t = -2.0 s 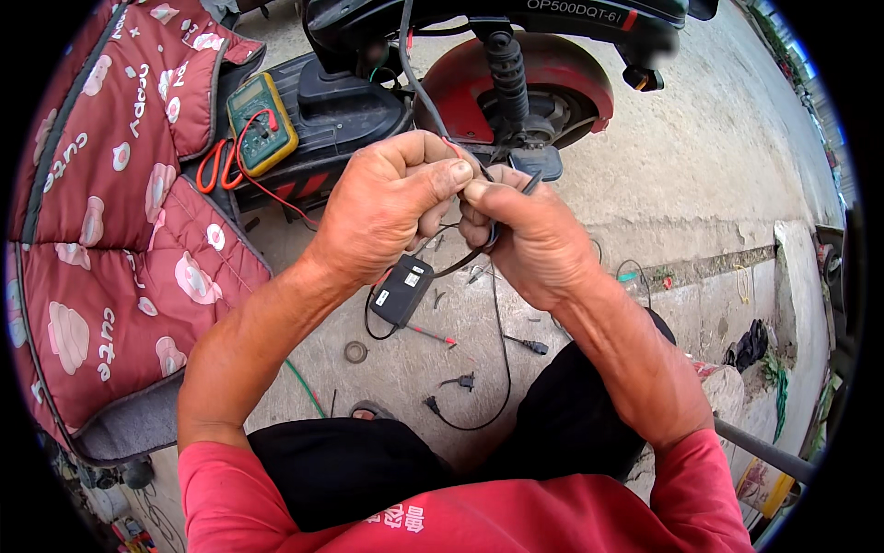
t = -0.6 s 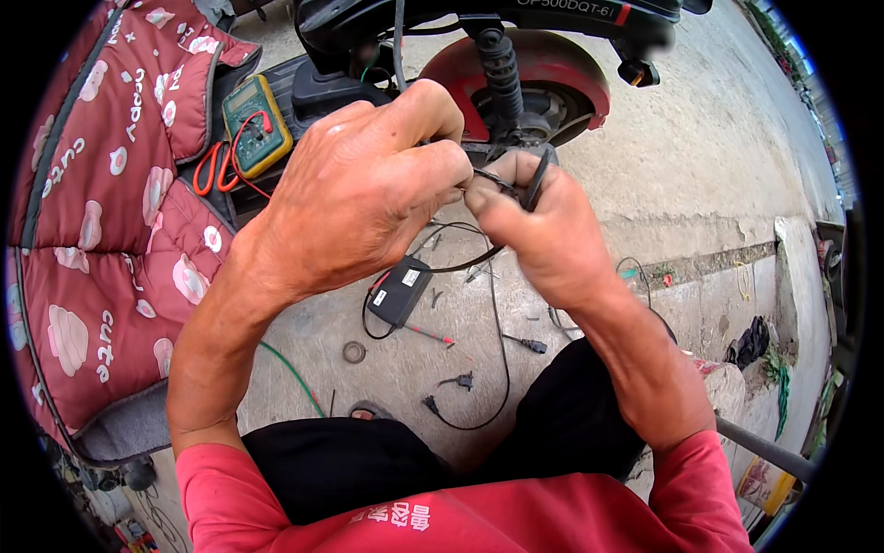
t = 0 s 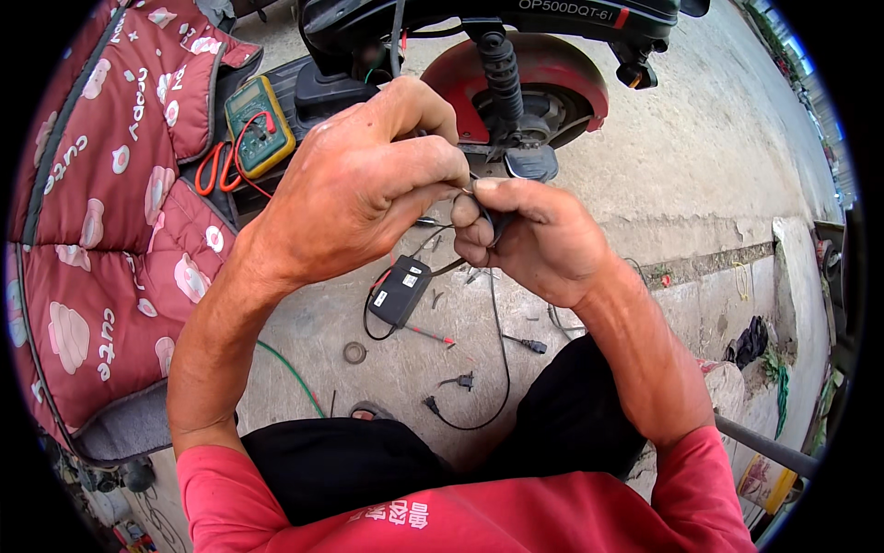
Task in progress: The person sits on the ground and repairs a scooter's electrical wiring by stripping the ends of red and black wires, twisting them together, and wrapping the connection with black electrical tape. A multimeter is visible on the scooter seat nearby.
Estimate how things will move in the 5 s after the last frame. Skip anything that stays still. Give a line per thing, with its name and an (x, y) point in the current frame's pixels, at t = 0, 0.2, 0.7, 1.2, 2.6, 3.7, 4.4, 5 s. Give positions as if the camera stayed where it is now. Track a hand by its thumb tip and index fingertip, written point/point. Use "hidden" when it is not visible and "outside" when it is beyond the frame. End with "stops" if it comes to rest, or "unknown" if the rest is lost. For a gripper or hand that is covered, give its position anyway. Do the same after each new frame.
grey cable with red and black wires: (395, 62) (401, 67) (401, 63) (396, 75) (396, 68) (395, 74) (427, 71) (405, 70)
black cable with blue wire: (493, 238) (491, 242) (482, 227) (475, 278) (494, 270) (501, 280) (529, 241) (491, 267)
left hand: (434, 183)/(454, 172) (434, 188)/(453, 176) (436, 192)/(450, 172) (448, 189)/(467, 171) (448, 196)/(472, 174) (448, 191)/(474, 167) (457, 200)/(460, 189) (450, 195)/(464, 182)
right hand: (488, 177)/(464, 213) (480, 189)/(465, 213) (476, 190)/(473, 210) (497, 185)/(494, 216) (502, 175)/(481, 209) (496, 185)/(500, 213) (493, 201)/(502, 202) (491, 191)/(495, 210)

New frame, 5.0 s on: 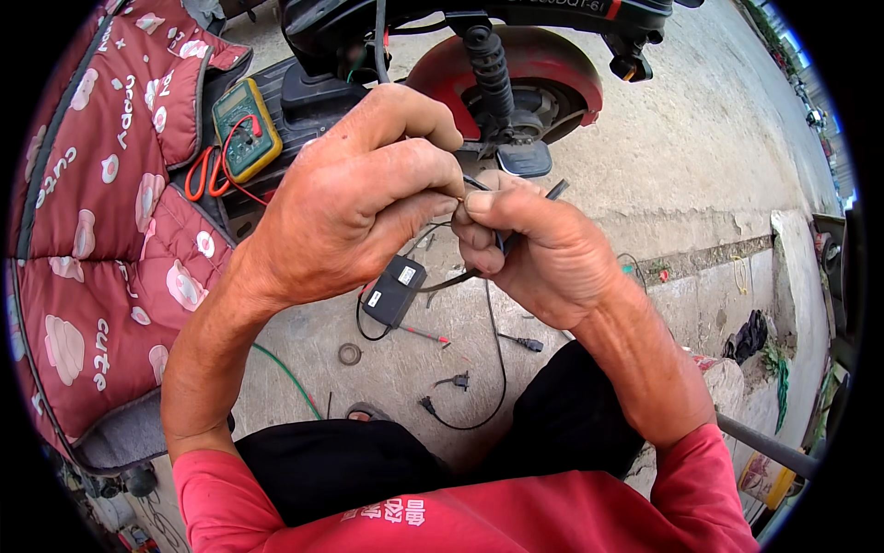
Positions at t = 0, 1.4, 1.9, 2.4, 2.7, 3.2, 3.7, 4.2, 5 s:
grey cable with red and black wires: (381, 69) (404, 18) (389, 13) (389, 14) (405, 12) (377, 67) (375, 72) (384, 70) (376, 75)
black cable with blue wire: (477, 272) (483, 210) (479, 241) (487, 237) (498, 241) (483, 255) (495, 280) (508, 230) (498, 252)
left hand: (433, 198)/(446, 184) (428, 202)/(444, 188) (419, 201)/(441, 187) (413, 195)/(437, 181) (420, 186)/(438, 174) (420, 201)/(439, 175) (433, 191)/(452, 171) (422, 202)/(438, 185) (426, 200)/(443, 180)
right hand: (475, 193)/(480, 212) (451, 205)/(461, 208) (447, 199)/(441, 223) (450, 190)/(456, 212) (453, 188)/(458, 213) (468, 188)/(472, 208) (483, 183)/(476, 203) (460, 205)/(473, 191) (479, 193)/(474, 211)

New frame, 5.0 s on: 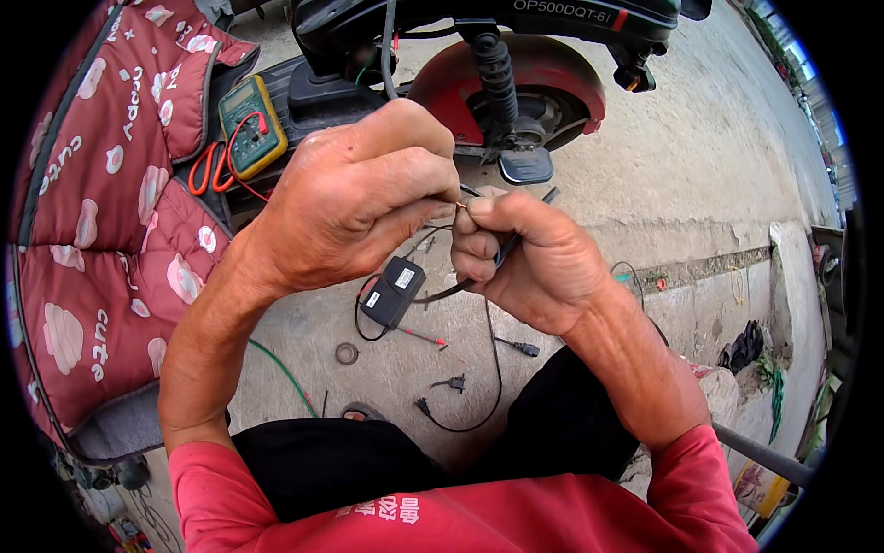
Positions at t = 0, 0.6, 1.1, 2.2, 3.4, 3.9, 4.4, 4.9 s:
grey cable with red and black wires: (387, 79) (392, 50) (416, 102) (409, 101) (409, 93) (397, 97) (370, 87) (368, 96)
black cable with blue wire: (499, 256) (494, 239) (497, 281) (478, 276) (481, 275) (482, 269) (457, 232) (459, 264)
left hand: (431, 203)/(448, 184) (425, 176)/(428, 164) (444, 199)/(457, 197) (436, 188)/(462, 197) (434, 192)/(446, 197) (443, 189)/(434, 196) (407, 163)/(415, 169) (380, 152)/(406, 182)
right hand: (483, 198)/(477, 216) (480, 192)/(484, 200) (486, 205)/(472, 232) (465, 208)/(454, 229) (471, 209)/(450, 232) (457, 209)/(455, 227) (466, 200)/(441, 184) (462, 208)/(440, 203)

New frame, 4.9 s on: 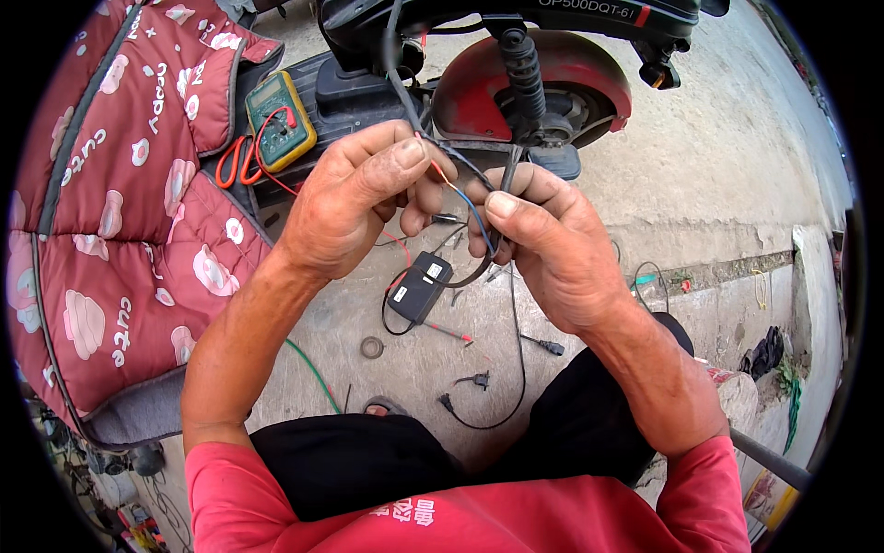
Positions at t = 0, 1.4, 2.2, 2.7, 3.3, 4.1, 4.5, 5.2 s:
black electrical tape roll: (372, 347) (372, 348) (370, 347) (377, 264) (475, 243) (482, 246) (476, 245) (482, 249)
grey cable with red and black wires: (399, 88) (432, 101) (440, 101) (442, 106) (464, 97) (466, 107) (460, 106) (453, 117)
black cable with blue wire: (490, 256) (504, 272) (508, 279) (504, 278) (524, 285) (523, 290) (519, 288) (514, 287)
left hand: (412, 143)/(438, 174) (377, 361)/(371, 349) (373, 361)/(370, 352) (371, 289)/(362, 278) (451, 281)/(441, 259) (462, 274)/(448, 255) (449, 276)/(442, 254) (461, 291)/(479, 260)
right hand: (494, 199)/(471, 195) (485, 236)/(477, 226) (499, 252)/(486, 226) (498, 253)/(486, 224) (531, 248)/(525, 221) (515, 252)/(511, 222) (512, 253)/(509, 232) (501, 254)/(503, 248)

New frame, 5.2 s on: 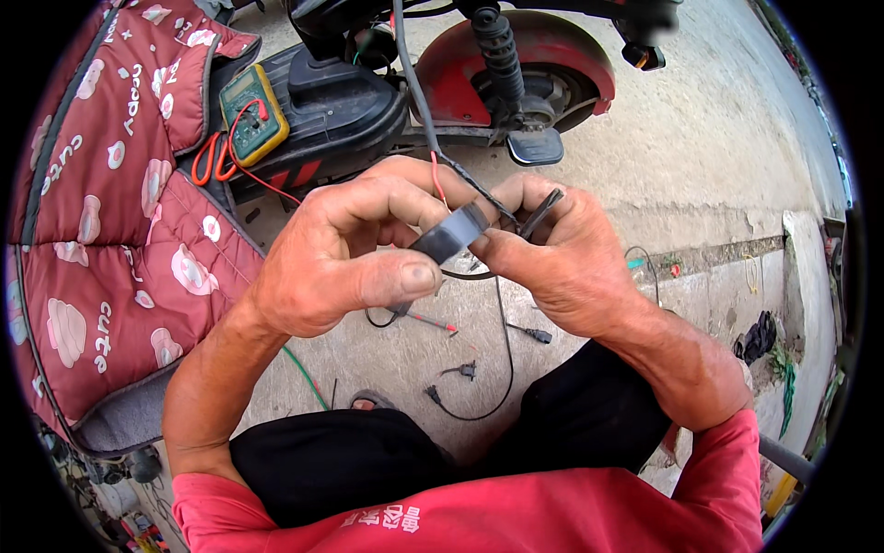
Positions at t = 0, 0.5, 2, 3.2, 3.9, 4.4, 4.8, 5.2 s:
black electrical tape roll: (449, 234) (458, 207) (471, 185) (435, 230) (426, 232) (425, 231) (424, 227) (418, 227)
grey cable with red and black wires: (418, 97) (418, 93) (411, 88) (430, 96) (437, 96) (432, 92) stops
black cable with blue wire: (489, 274) (483, 252) (490, 241) (498, 268) (503, 267) (495, 267) (499, 253) (499, 256)
left hand: (427, 280)/(448, 245) (453, 243)/(446, 221) (455, 224)/(453, 190) (438, 255)/(419, 243) (424, 259)/(403, 247) (414, 263)/(407, 236) (418, 260)/(402, 240) (407, 254)/(398, 236)
right hand: (473, 239)/(476, 233) (478, 221)/(494, 208) (511, 159)/(507, 172) (472, 225)/(472, 222) (474, 226)/(480, 229) (461, 231)/(480, 226) (471, 213)/(471, 219) (468, 219)/(473, 222)

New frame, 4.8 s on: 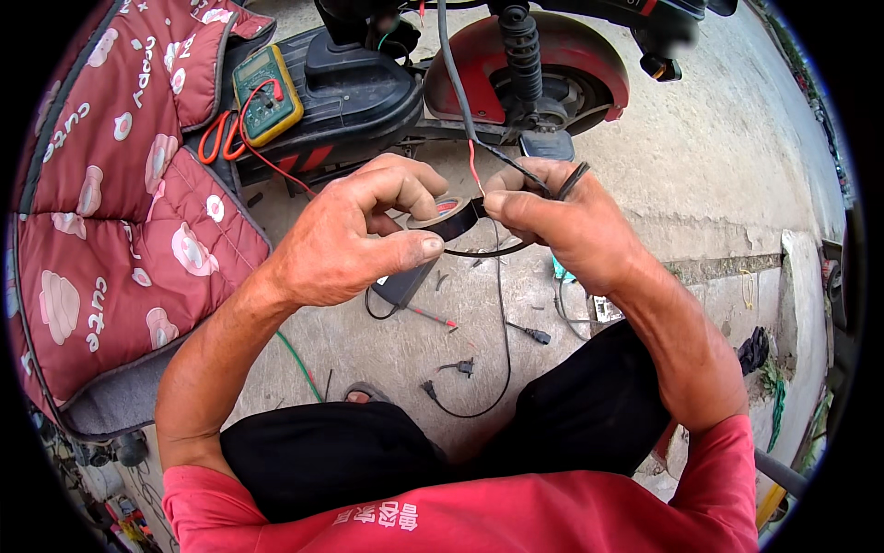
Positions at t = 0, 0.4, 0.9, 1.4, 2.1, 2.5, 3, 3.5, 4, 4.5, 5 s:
black electrical tape roll: (442, 217) (437, 216) (434, 208) (468, 205) (481, 192) (477, 174) (478, 176) (481, 166) (475, 191) (473, 194) (455, 202)
grey cable with red and black wires: (454, 80) (455, 83) (452, 74) (451, 77) (442, 75) (443, 70) (441, 71) (424, 69) (445, 75) (453, 79) (459, 81)
black cable with blue wire: (515, 247) (516, 250) (510, 255) (506, 259) (498, 244) (504, 247) (494, 222) (496, 228) (516, 242) (518, 247) (522, 257)
left hand: (435, 249)/(418, 228) (426, 242)/(415, 224) (432, 226)/(417, 213) (451, 228)/(447, 207) (479, 215)/(448, 198) (483, 195)/(462, 187) (475, 191)/(454, 193) (471, 188)/(448, 164) (458, 219)/(449, 159) (461, 227)/(452, 209) (451, 223)/(438, 215)
right hand: (491, 206)/(489, 212) (488, 212)/(490, 215) (483, 213)/(487, 211) (491, 226)/(488, 206) (504, 203)/(511, 194) (503, 194)/(513, 185) (508, 192)/(501, 168) (499, 182)/(503, 156) (506, 177)/(490, 168) (503, 190)/(489, 176) (486, 215)/(494, 213)

